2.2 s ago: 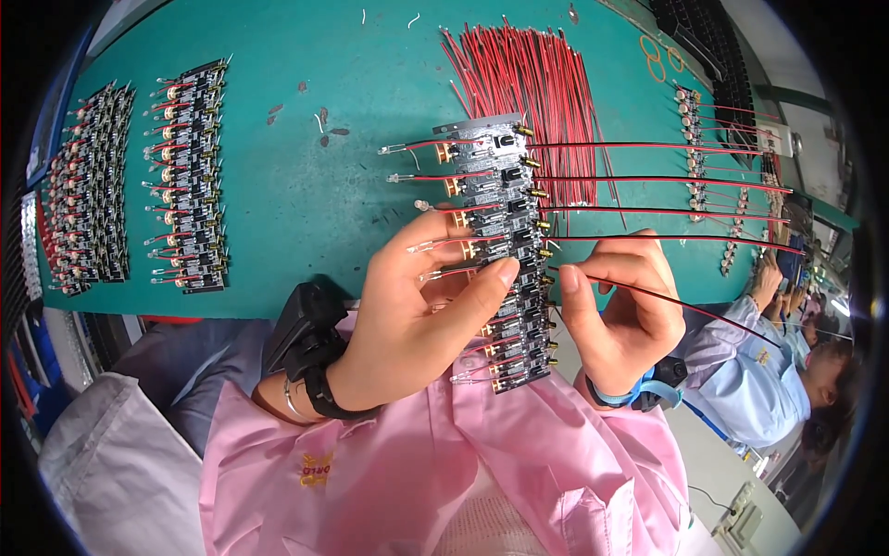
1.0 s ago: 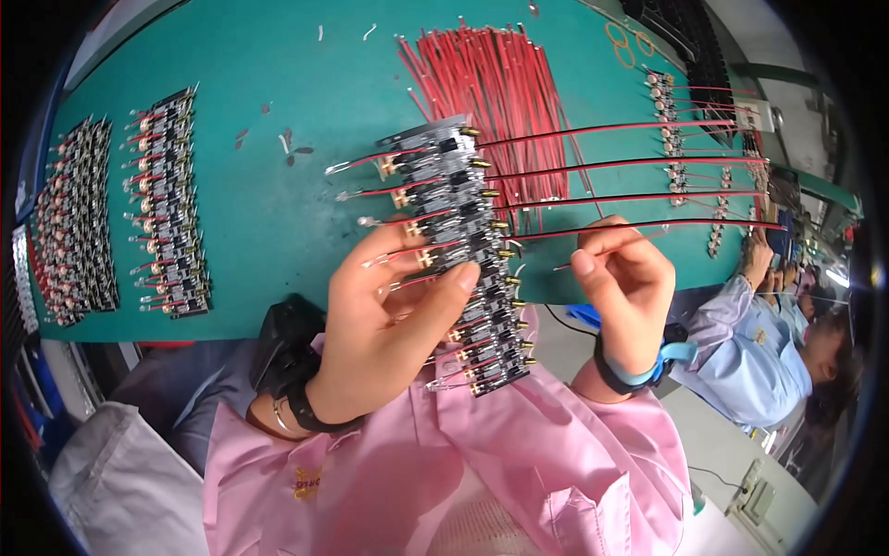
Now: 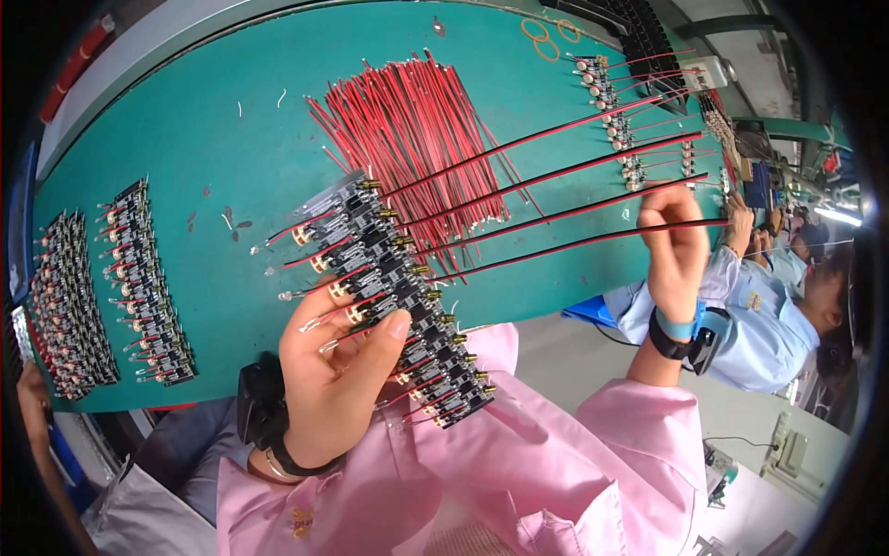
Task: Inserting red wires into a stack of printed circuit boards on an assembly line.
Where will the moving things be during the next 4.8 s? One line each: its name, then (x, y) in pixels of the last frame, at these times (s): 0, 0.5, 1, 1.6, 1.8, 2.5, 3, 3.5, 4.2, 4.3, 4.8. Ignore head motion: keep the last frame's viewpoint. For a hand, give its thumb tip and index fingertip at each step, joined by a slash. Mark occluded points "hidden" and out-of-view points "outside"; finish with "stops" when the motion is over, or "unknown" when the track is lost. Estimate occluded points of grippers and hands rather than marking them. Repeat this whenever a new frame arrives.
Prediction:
red and black wire: (664, 208) (538, 272) (575, 261) (584, 290) (592, 328) (567, 291) (571, 284) (580, 309) (574, 330) (576, 335) (579, 338)
left hand: (397, 323)/(382, 276) (416, 320)/(399, 277) (416, 320)/(401, 278) (414, 319)/(398, 279) (409, 322)/(394, 281) (405, 324)/(390, 280) (406, 321)/(387, 277) stops
right hand: (629, 215)/(638, 208) (512, 291)/(519, 255) (472, 292)/(483, 271) (480, 291)/(492, 286) (473, 299)/(479, 290) (462, 300)/(480, 295) (460, 300)/(474, 292) (466, 298)/(471, 289) (466, 300)/(472, 296) (466, 300)/(472, 293) (460, 301)/(462, 296)

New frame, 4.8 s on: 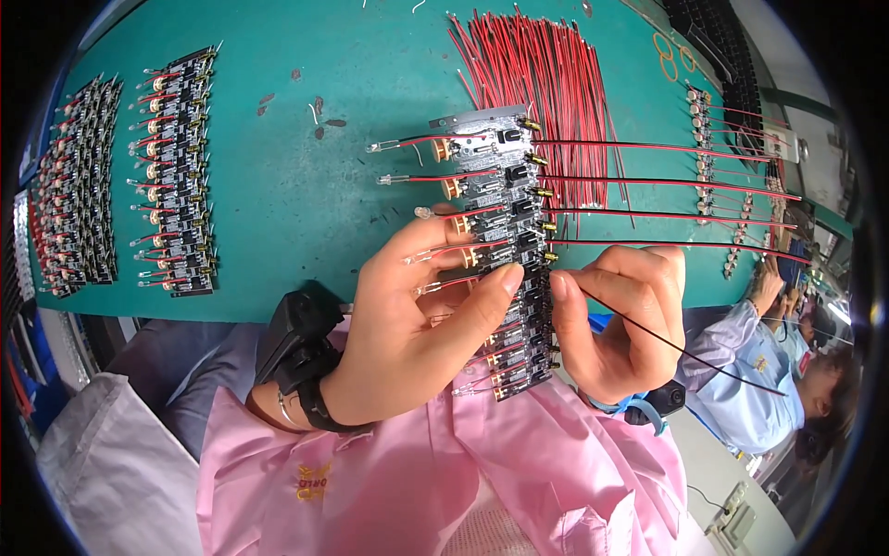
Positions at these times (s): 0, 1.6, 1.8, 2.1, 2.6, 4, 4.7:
red and black wire: (670, 343) (680, 275) (680, 277) (681, 281) (698, 292) (689, 289) (687, 289)
red and black wire: hidden (618, 151) (617, 162) (623, 148) (648, 183) (674, 278) (679, 292)
left hand: (511, 280)/(499, 225) (490, 253)/(485, 204) (486, 250)/(481, 205) (489, 256)/(483, 210) (516, 264)/(505, 217) (501, 263)/(492, 210) (497, 262)/(489, 207)
right hand: (557, 276)/(576, 272) (627, 212)/(626, 213) (630, 233)/(632, 235) (628, 203)/(634, 203) (670, 233)/(667, 212) (565, 299)/(586, 276) (565, 293)/(585, 278)

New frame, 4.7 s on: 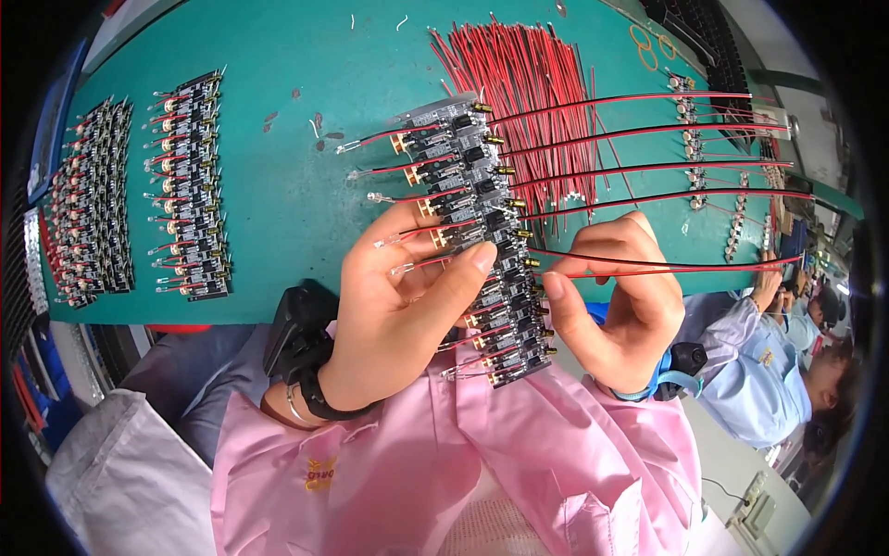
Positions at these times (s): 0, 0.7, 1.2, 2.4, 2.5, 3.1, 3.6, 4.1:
black circuit board panel: (482, 239) (453, 232) (454, 235) (478, 239) (477, 239) (485, 238) (488, 236) (491, 234)
red and black wire: (670, 265) (651, 260) (649, 265) (670, 263) (668, 261) (672, 265) (676, 263) (680, 260)
red and black wire: (664, 271) (623, 229) (621, 213) (665, 264) (662, 265) (651, 283) (664, 306) (666, 324)
left hand: (482, 253)/(473, 204) (457, 248)/(448, 202) (451, 253)/(445, 209) (481, 248)/(470, 207) stops
right hand: (553, 281)/(568, 264) (623, 272)/(626, 272) (663, 205)/(665, 194) (562, 280)/(587, 254) (557, 278)/(580, 254) (552, 283)/(575, 261) (562, 273)/(579, 265) (567, 272)/(585, 269)

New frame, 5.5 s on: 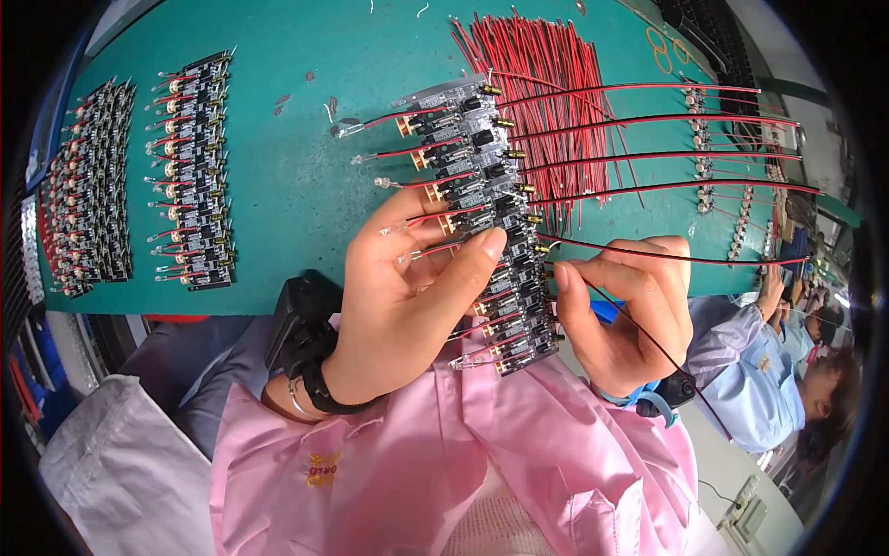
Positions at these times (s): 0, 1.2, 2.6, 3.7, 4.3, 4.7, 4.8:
black circuit board panel: (492, 225) (494, 217) (483, 215) (477, 210) (474, 214) (478, 208) (479, 207)
red and black wire: (678, 257) (675, 240) (649, 170) (644, 153) (644, 158) (641, 151) (638, 147)
red and black wire: (656, 343) (624, 286) (648, 210) (666, 249) (665, 256) (663, 243) (665, 237)
red and black wire: (628, 158) (628, 158) (628, 158) (650, 162) (692, 183) (661, 204) (647, 229)
left hand: (494, 238)/(483, 196) (495, 231)/(486, 187) (487, 218)/(477, 177) (481, 214)/(474, 177) (474, 218)/(468, 180) (478, 212)/(470, 175) (484, 210)/(474, 173)
right hand: (570, 269)/(586, 268) (569, 260)/(587, 250) (575, 232)/(596, 204) (700, 236)/(702, 227) (725, 200)/(722, 189) (664, 198)/(659, 192) (651, 227)/(646, 219)

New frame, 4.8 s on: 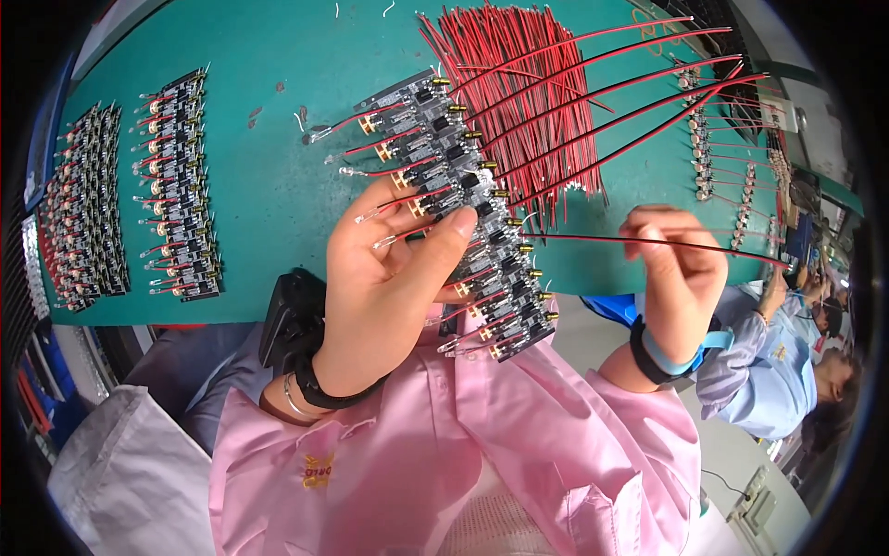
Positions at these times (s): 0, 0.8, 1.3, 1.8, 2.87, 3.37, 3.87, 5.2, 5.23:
black circuit board panel: (461, 214) (455, 216) (453, 216) (455, 215) (448, 217) (452, 217) hidden (443, 214) (441, 214)
red and black wire: (629, 146) (630, 144) (631, 146) (630, 147) (619, 148) (624, 152) hidden (611, 136) (608, 135)
red and black wire: (658, 242) (659, 245) (659, 248) (659, 250) (647, 252) (651, 257) hidden (642, 243) (640, 241)
red and black wire: (642, 231) (655, 257) (649, 312) (653, 313) (643, 249) (650, 279) (649, 285) (637, 255) (635, 254)
right hand: (647, 228)/(641, 220) (546, 269)/(554, 242) (554, 268)/(563, 251) (552, 272)/(560, 254) (539, 269)/(545, 250) (543, 267)/(548, 251) (542, 262)/(545, 245) (618, 190)/(619, 174) (615, 176)/(614, 164)

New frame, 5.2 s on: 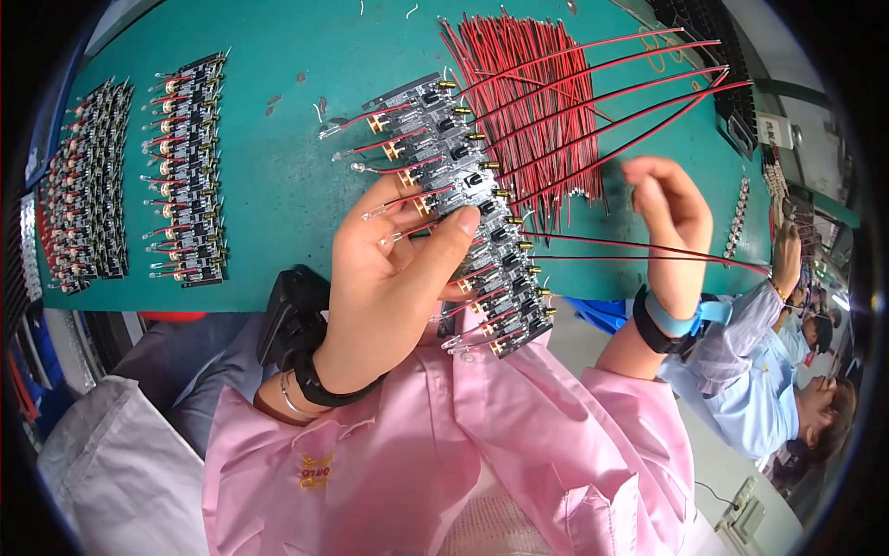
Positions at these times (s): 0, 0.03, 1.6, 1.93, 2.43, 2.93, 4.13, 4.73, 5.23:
red and black wire: (625, 147) (623, 146) (627, 139) (621, 131) (628, 135) hidden (641, 127) (636, 122) (635, 122)
red and black wire: (650, 246) (649, 245) (652, 246) (648, 238) (656, 243) hidden (671, 251) (662, 278) (663, 278)
red and black wire: (646, 257) (645, 256) (648, 257) (645, 249) (653, 254) hidden (672, 260) (664, 288) (665, 288)
red and black wire: hidden hidden (637, 164) (698, 230) (662, 262) (649, 255) (647, 220) (705, 243) (659, 257)
right hand: (625, 197)/(625, 182) (622, 184)/(620, 173) (639, 200)/(641, 201) (626, 265)/(630, 249) (562, 282)/(577, 264) (555, 281)/(566, 266) (683, 251)/(689, 239) (642, 236)/(648, 210) (622, 253)/(623, 243)

